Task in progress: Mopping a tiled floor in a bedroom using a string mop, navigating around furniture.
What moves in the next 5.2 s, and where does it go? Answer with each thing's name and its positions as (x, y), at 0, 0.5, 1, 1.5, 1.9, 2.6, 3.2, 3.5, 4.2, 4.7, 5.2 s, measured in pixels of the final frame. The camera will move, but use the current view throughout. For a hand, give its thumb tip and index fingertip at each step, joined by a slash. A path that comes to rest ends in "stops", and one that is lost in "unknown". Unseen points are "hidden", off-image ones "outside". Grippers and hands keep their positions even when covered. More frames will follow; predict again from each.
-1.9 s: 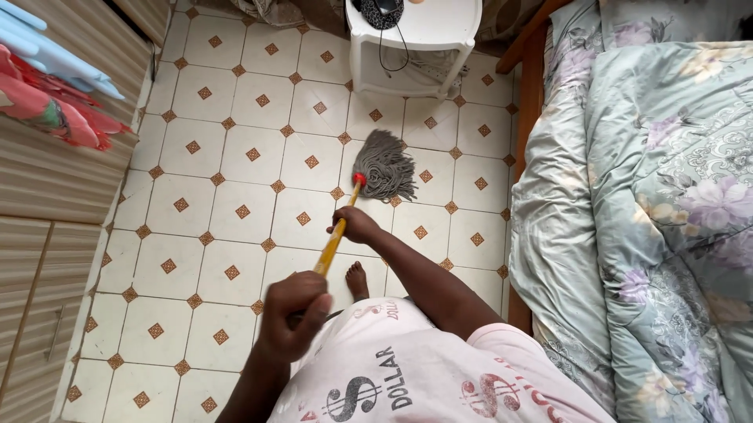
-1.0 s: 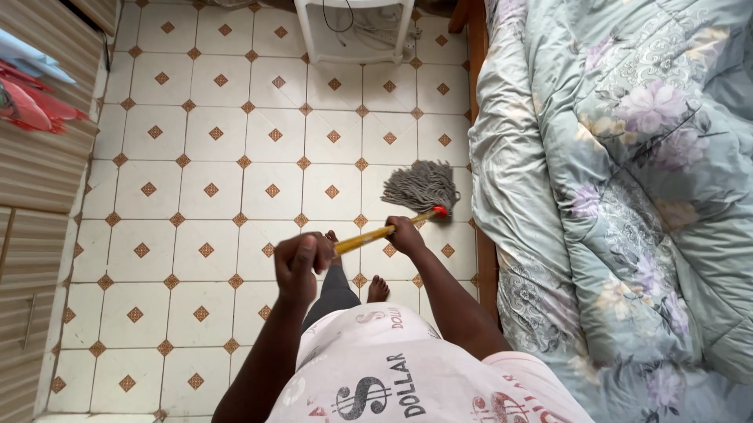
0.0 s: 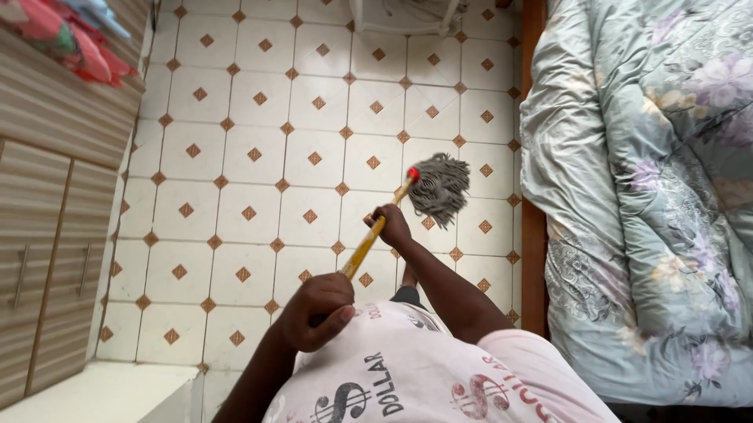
string mop with yellow handle: (392, 203) (287, 248) (358, 282) (457, 310) (485, 349) (322, 385) outside outside outside outside outside
left hand: (351, 308)/(330, 321) (189, 403)/(209, 414) (202, 418)/(248, 403) (357, 407)/(379, 410) outside outside outside outside outside outside outside
right hand: (364, 220)/(372, 222) (283, 267)/(283, 262) (332, 288)/(330, 279) (417, 300)/(418, 292) (437, 329)/(441, 328) (306, 356)/(305, 354) (276, 418)/(276, 412) (339, 399)/(341, 395) outside outside outside

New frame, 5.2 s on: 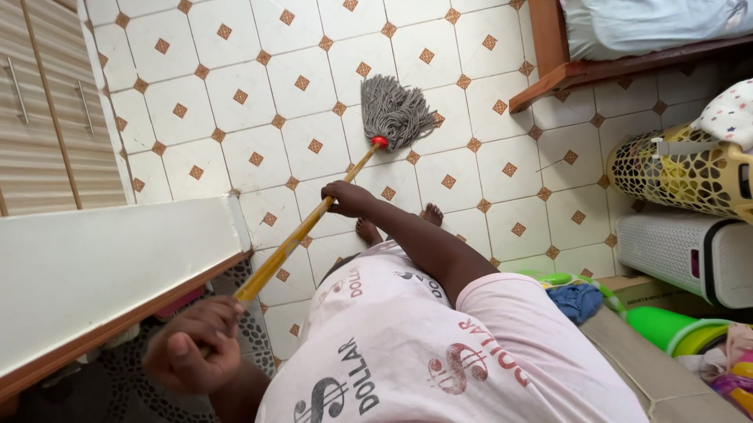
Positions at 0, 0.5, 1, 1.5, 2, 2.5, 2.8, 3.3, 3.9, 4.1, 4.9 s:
string mop with yellow handle: (346, 181) (477, 175) (607, 203) (626, 212) (707, 97) outside outside outside outside outside outside
left hand: (179, 340)/(221, 342) (372, 241)/(392, 247) (584, 206)/(568, 230) (634, 128)/(614, 142) outside/(741, 16) outside outside outside outside outside outside
right hand: (327, 208)/(327, 203) (425, 185)/(426, 179) (532, 199)/(535, 195) (536, 209)/(548, 204) (591, 108)/(600, 99) (712, 77)/(707, 81) (748, 57)/outside outside outside outside (690, 75)/(697, 72)

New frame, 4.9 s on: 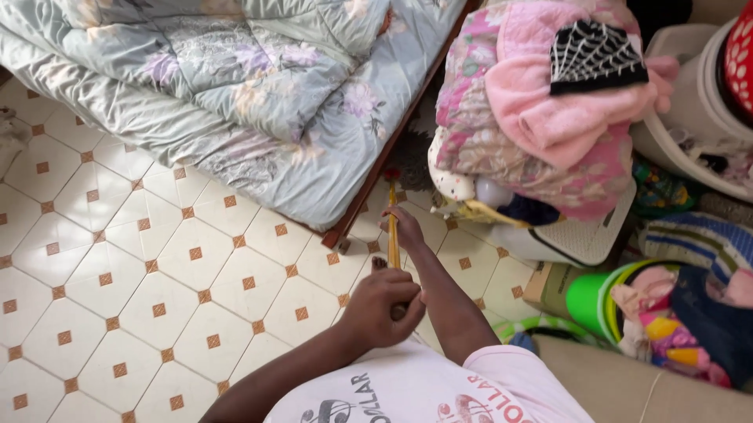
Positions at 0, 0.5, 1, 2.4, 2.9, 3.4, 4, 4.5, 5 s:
string mop with yellow handle: (392, 211) (346, 320) (413, 325) (405, 382) (343, 386) outside outside outside outside
left hand: (423, 294)/(394, 312) outside outside/(318, 420) outside outside outside outside outside outside
right hand: (379, 223)/(382, 216) (333, 307)/(338, 302) (384, 311)/(389, 312) (359, 337)/(363, 344) (296, 346)/(302, 345) (352, 387)/(358, 390) outside outside outside

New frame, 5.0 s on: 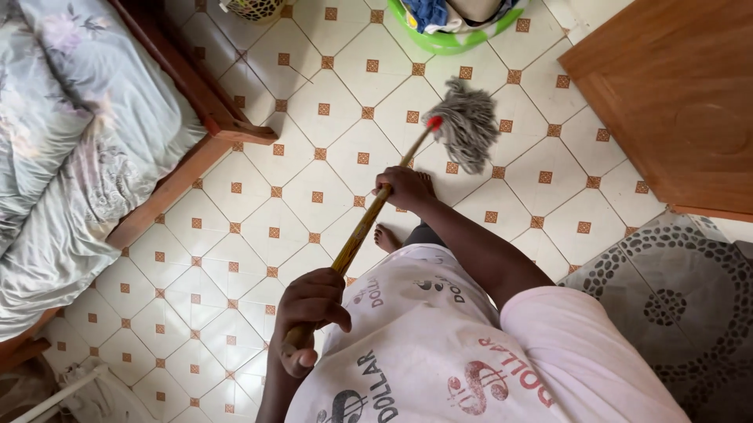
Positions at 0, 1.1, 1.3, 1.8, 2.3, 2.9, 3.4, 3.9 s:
string mop with yellow handle: (401, 166) (429, 210) (492, 208) (640, 243) (635, 280) (464, 262) (337, 293) (383, 235)
left hand: (310, 356)/(344, 331) (240, 362)/(299, 328) (321, 302)/(372, 294) (590, 281)/(587, 287) (587, 336)/(582, 339) outside outside outside
right hand: (373, 192)/(380, 191) (385, 223)/(387, 219) (435, 215)/(438, 211) (566, 233)/(570, 232) (551, 255)/(557, 259) (408, 252)/(414, 252) (322, 303)/(324, 300) (361, 250)/(362, 248)

